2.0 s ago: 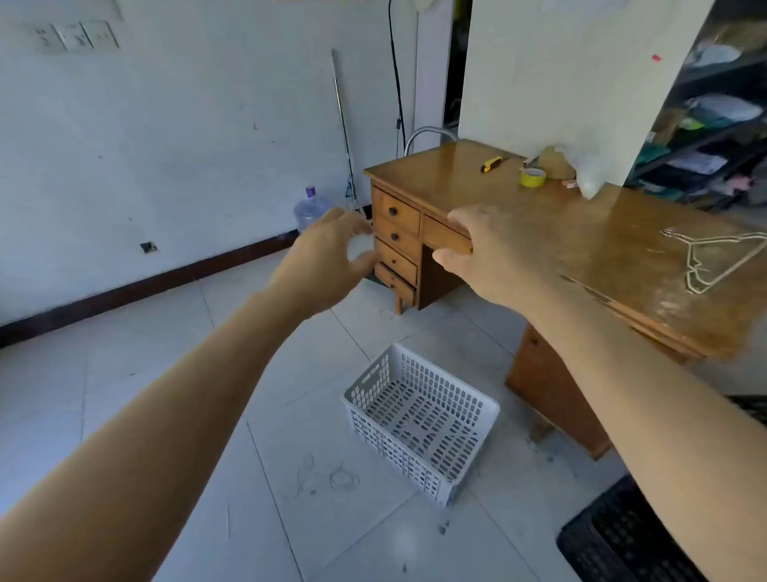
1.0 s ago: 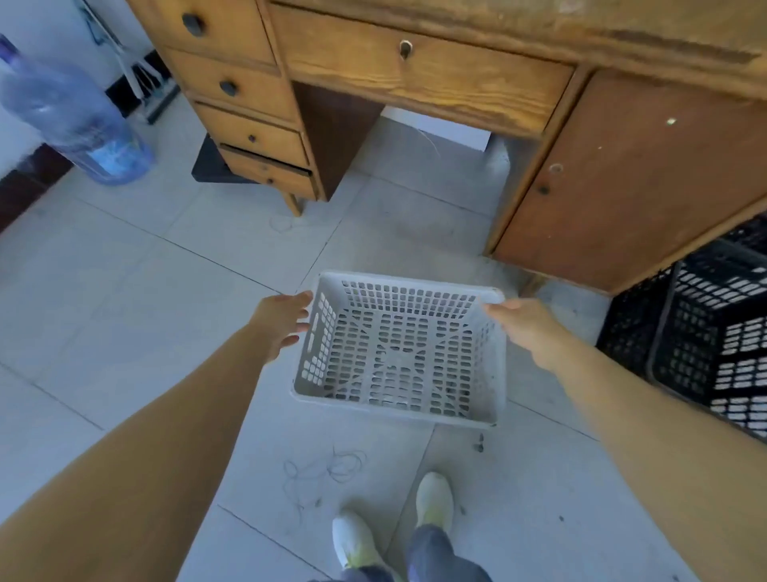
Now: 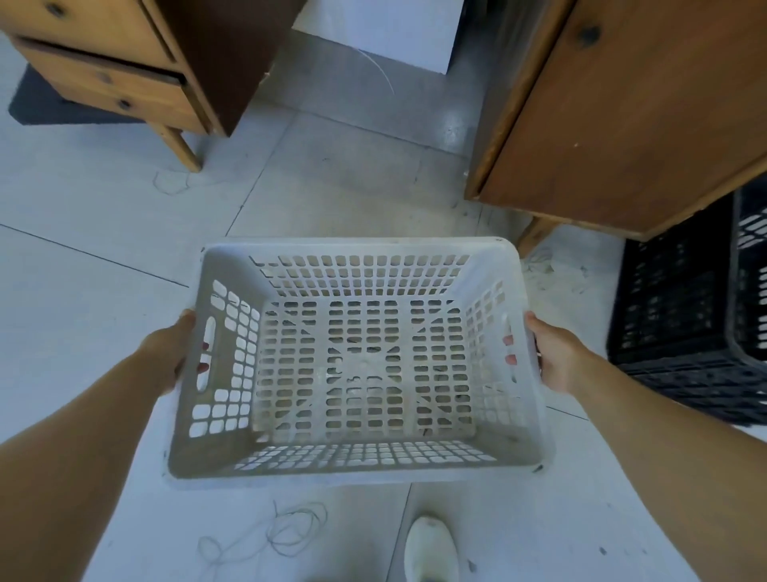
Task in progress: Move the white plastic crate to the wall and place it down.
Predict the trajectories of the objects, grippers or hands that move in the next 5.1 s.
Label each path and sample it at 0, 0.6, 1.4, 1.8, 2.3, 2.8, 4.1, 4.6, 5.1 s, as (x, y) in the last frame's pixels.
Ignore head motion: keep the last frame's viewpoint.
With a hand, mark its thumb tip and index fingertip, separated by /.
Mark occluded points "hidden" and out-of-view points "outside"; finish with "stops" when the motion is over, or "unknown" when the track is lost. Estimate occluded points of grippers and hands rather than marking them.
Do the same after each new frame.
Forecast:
white plastic crate: (361, 362) (217, 428) hidden hidden hidden hidden outside hidden hidden
left hand: (195, 306)/(205, 333) outside unknown
right hand: (524, 311)/(505, 332) (715, 160)/(667, 244) unknown

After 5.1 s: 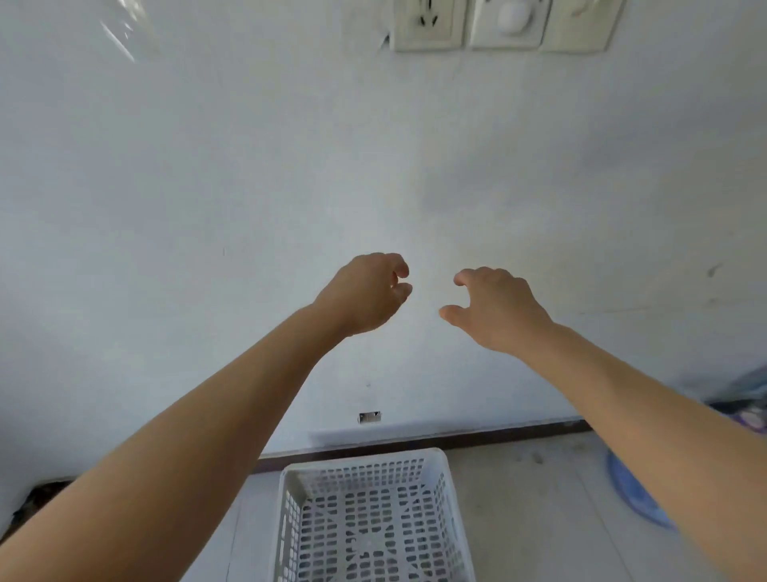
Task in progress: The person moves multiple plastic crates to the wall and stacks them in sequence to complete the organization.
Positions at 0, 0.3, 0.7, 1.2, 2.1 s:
left hand: (409, 279)/(408, 271) (477, 125)/(477, 98) unknown
right hand: (438, 301)/(453, 276) (557, 154)/(602, 111) unknown

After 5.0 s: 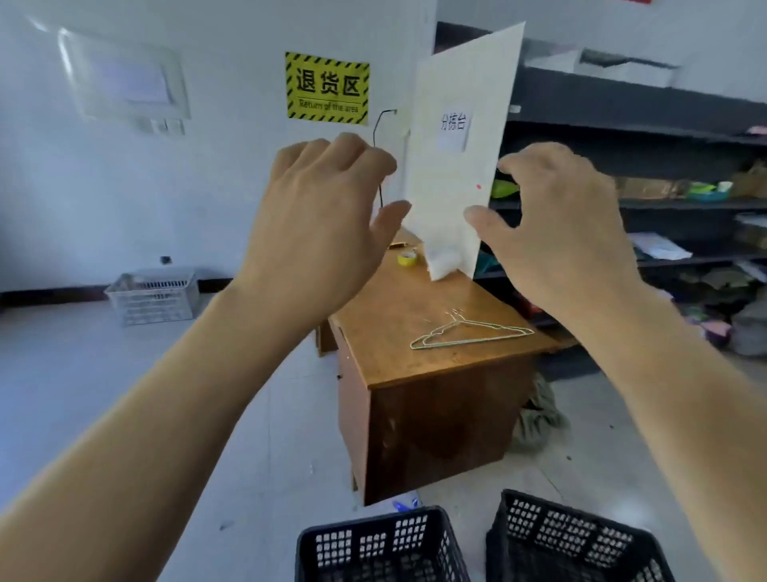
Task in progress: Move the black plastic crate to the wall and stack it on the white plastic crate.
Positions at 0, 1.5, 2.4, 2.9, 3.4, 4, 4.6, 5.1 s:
black plastic crate: (381, 552) (381, 552) outside (347, 576) (212, 553) (118, 437) (79, 332) (85, 283)
left hand: (401, 197)/(384, 168) outside outside (206, 558)/(217, 579) outside outside outside outside
right hand: (469, 200)/(499, 162) (440, 561)/(451, 544) (456, 533)/(451, 548) (445, 487)/(442, 506) (340, 424)/(335, 446) (227, 332)/(223, 345) (179, 275)/(173, 284) (163, 242)/(158, 248)

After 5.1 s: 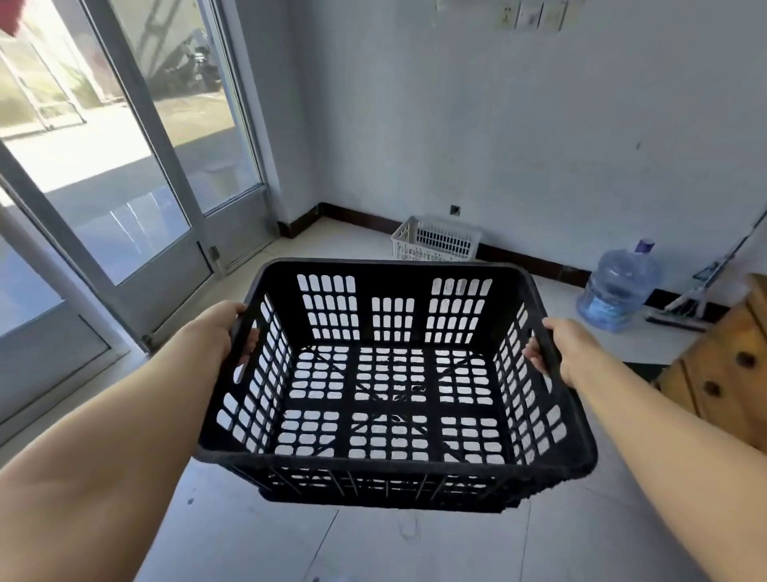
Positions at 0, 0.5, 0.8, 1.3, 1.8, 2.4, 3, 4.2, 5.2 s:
black plastic crate: (393, 382) (406, 253) (423, 218) (427, 175) (442, 160) (443, 179) (443, 203) (441, 197) (439, 185)
left hand: (247, 310)/(256, 329) (319, 194)/(324, 203) (351, 173)/(355, 179) (367, 144)/(371, 148) (394, 135)/(398, 137) (400, 164)/(404, 167) (405, 189)/(407, 193) (421, 205)/(423, 208) (424, 188)/(425, 190)
right hand: (542, 324)/(531, 339) (520, 236)/(507, 245) (517, 205)/(506, 211) (500, 161)/(492, 166) (502, 150)/(497, 159) (491, 172)/(488, 180) (489, 197)/(487, 204) (483, 212)/(483, 218) (447, 193)/(450, 196)

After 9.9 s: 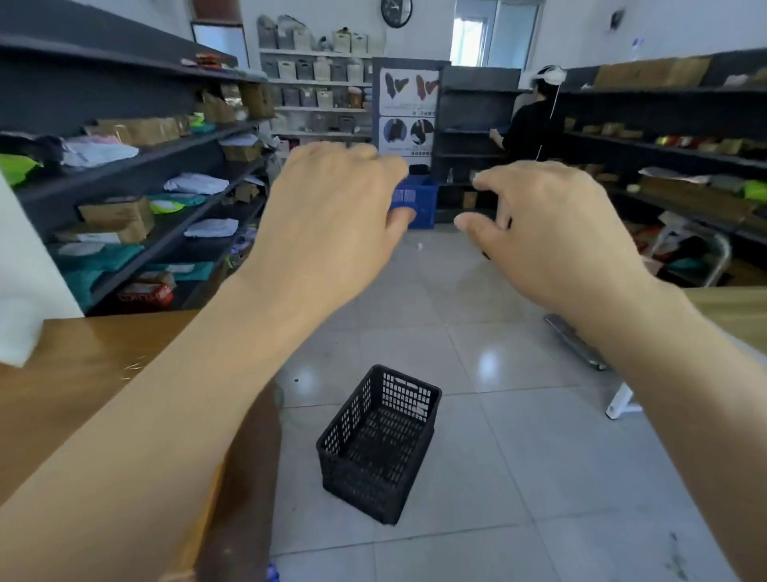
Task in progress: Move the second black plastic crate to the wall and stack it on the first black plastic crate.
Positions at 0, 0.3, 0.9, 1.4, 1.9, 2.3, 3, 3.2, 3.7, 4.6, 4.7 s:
black plastic crate: (379, 444) (379, 444) (379, 444) (379, 444) (379, 444) (379, 444) (385, 435) (387, 432) (395, 394) (427, 396) (436, 414)
left hand: (414, 194)/(396, 170) (497, 148)/(481, 133) (513, 129)/(496, 120) (434, 175)/(415, 166) (370, 310)/(357, 315) (371, 407)/(375, 413) (350, 456)/(349, 470) (346, 456)/(356, 462) (351, 428)/(369, 426) (498, 464)/(510, 442) (548, 503)/(555, 475)
right hand: (460, 208)/(483, 194) (516, 158)/(529, 149) (523, 131)/(521, 125) (439, 174)/(430, 163) (385, 287)/(377, 283) (396, 362)/(389, 359) (398, 379)/(401, 382) (394, 373)/(400, 379) (393, 327)/(400, 337) (369, 290)/(377, 302) (364, 300)/(373, 312)

